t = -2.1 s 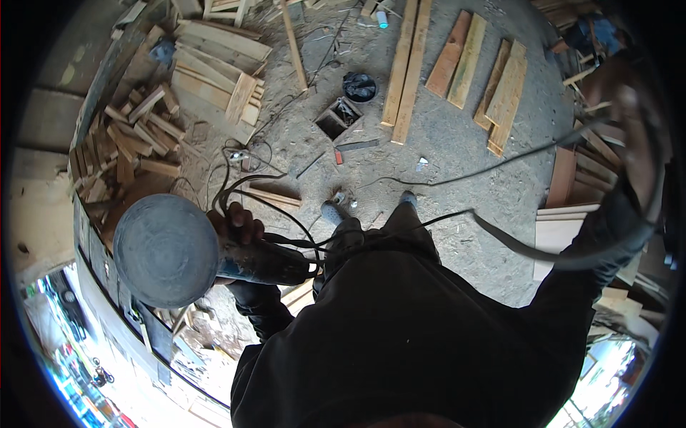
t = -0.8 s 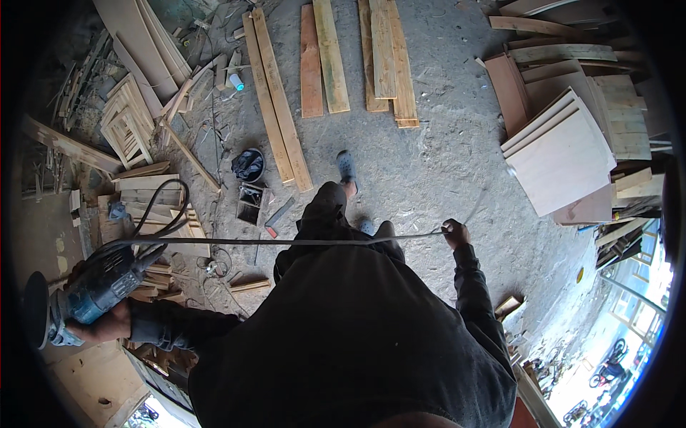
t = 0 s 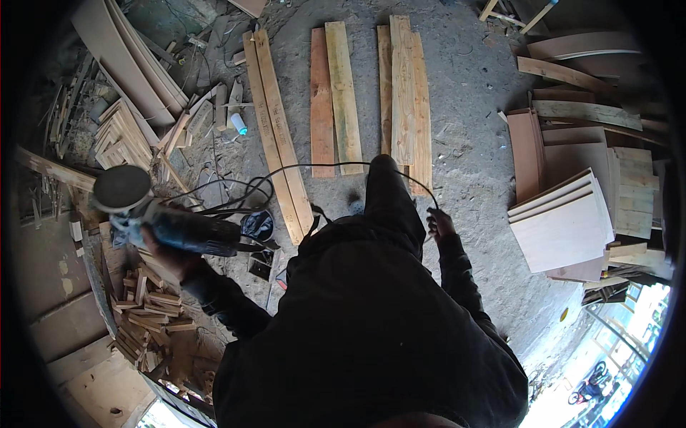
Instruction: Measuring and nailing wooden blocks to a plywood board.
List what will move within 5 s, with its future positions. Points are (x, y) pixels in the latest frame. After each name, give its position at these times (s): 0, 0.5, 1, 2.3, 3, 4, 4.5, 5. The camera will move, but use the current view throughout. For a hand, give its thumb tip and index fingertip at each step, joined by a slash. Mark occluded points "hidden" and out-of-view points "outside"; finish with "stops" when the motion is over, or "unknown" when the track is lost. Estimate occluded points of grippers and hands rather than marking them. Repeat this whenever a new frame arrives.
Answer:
angle grinder with black cord: (166, 221) (308, 28) outside outside outside outside outside hidden
left hand: (141, 230)/(156, 210) (280, 20)/(311, 20) outside outside outside outside outside outside
right hand: (430, 210)/(427, 212) (348, 23)/(338, 18) outside outside outside outside outside outside

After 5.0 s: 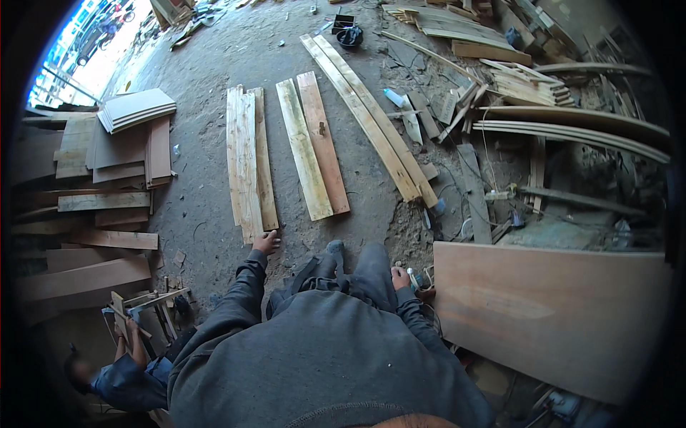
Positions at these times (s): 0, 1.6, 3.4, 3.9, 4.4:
left hand: (276, 231)/(278, 236) outside unknown
right hand: (392, 268)/(393, 267) outside unknown

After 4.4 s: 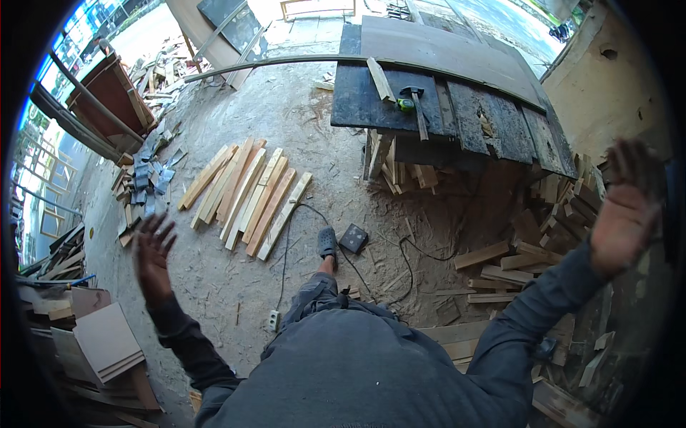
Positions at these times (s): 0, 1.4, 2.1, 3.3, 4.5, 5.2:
short wooden block: (381, 80) (358, 78) (351, 86) (349, 87) (359, 64) (351, 63)
claw hammer with wooden handle: (418, 110) (418, 110) (421, 107) (374, 33) (368, 24) (380, 15)
left hand: (137, 250)/(149, 224) (358, 71)/(357, 73) (350, 78)/(352, 87) (348, 80)/(350, 89) (353, 59)/(350, 60) (347, 59)/(342, 58)
right hand: (613, 170)/(590, 124) (360, 77)/(367, 74) (421, 110)/(428, 115) (372, 47)/(380, 42) (372, 50)/(378, 40) (380, 50)/(389, 39)

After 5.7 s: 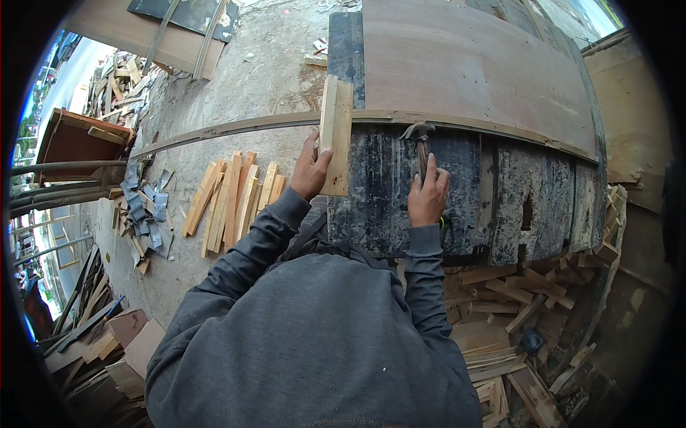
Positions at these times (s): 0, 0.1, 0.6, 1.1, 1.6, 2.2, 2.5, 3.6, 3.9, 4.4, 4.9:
short wooden block: (337, 136) (332, 134) (351, 146) (338, 157) (336, 151) (334, 113) stops
claw hammer with wooden handle: (422, 157) (428, 174) (428, 174) (428, 174) (428, 174) (428, 174) (428, 174) (428, 174) (426, 170) (432, 163) (420, 133)
left hand: (331, 150)/(321, 133) (330, 147)/(318, 133) (353, 154)/(352, 126) (340, 132)/(341, 122) (342, 166)/(355, 133) (344, 128)/(357, 97) (354, 133)/(357, 99) (373, 193)/(383, 184) (355, 123)/(359, 114) (360, 108)/(360, 105) (361, 113)/(362, 110)
right hand: (414, 179)/(429, 153) (405, 180)/(415, 150) (393, 156)/(386, 149) (359, 187)/(367, 182) (369, 188)/(381, 173) (356, 212)/(354, 207) (355, 211)/(354, 206) (386, 187)/(377, 184) (416, 189)/(429, 177) (437, 183)/(449, 176) (412, 160)/(419, 157)

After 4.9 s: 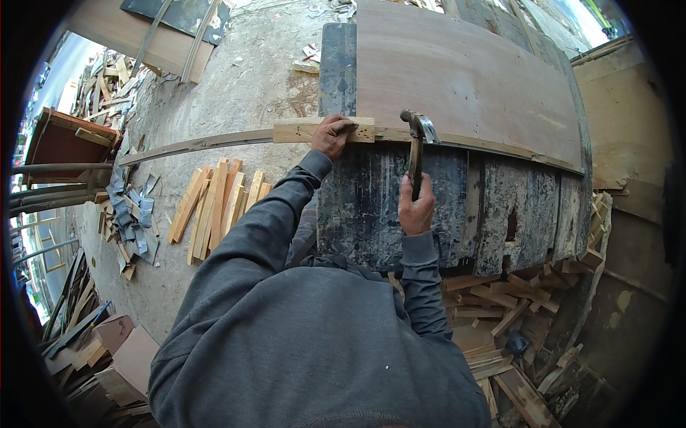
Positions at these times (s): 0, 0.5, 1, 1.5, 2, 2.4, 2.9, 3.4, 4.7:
claw hammer with wooden handle: (416, 160) (400, 157) (399, 167) (434, 188) (432, 215) (378, 177) (401, 230) (386, 231) (375, 223)
left hand: (353, 129)/(354, 126) (355, 129)/(356, 126) (358, 136)/(355, 121) (337, 144)/(342, 115) (335, 144)/(341, 116) (334, 143)/(342, 115) (333, 142)/(341, 114) (330, 142)/(339, 115) (340, 139)/(344, 118)
right hand: (404, 180)/(410, 177) (380, 176)/(388, 168) (382, 178)/(392, 168) (399, 187)/(403, 170) (392, 189)/(399, 180) (376, 200)/(381, 199) (391, 247)/(394, 248) (379, 250)/(388, 243) (407, 229)/(435, 231)

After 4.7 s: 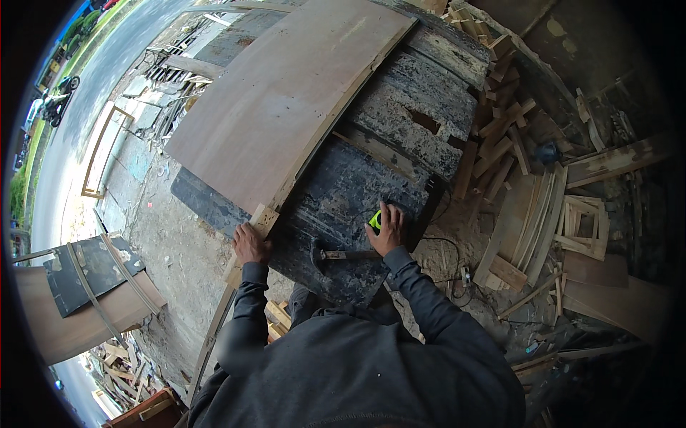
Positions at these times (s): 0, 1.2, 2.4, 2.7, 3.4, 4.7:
short wooden block: (250, 244) (248, 249) (262, 257) (269, 261) (261, 254) (259, 253)
long thin wooden strip: (284, 193) (286, 191) (305, 189) (311, 190) (303, 187) (290, 199)
left hand: (264, 241)/(248, 228) (263, 251)/(246, 233) (273, 261)/(258, 241) (278, 265)/(263, 246) (270, 258)/(257, 238) outside
right hand: (368, 226)/(382, 202) (305, 146)/(311, 142) (314, 151)/(320, 150) (322, 154)/(327, 153) (313, 150)/(318, 150) (379, 229)/(382, 214)

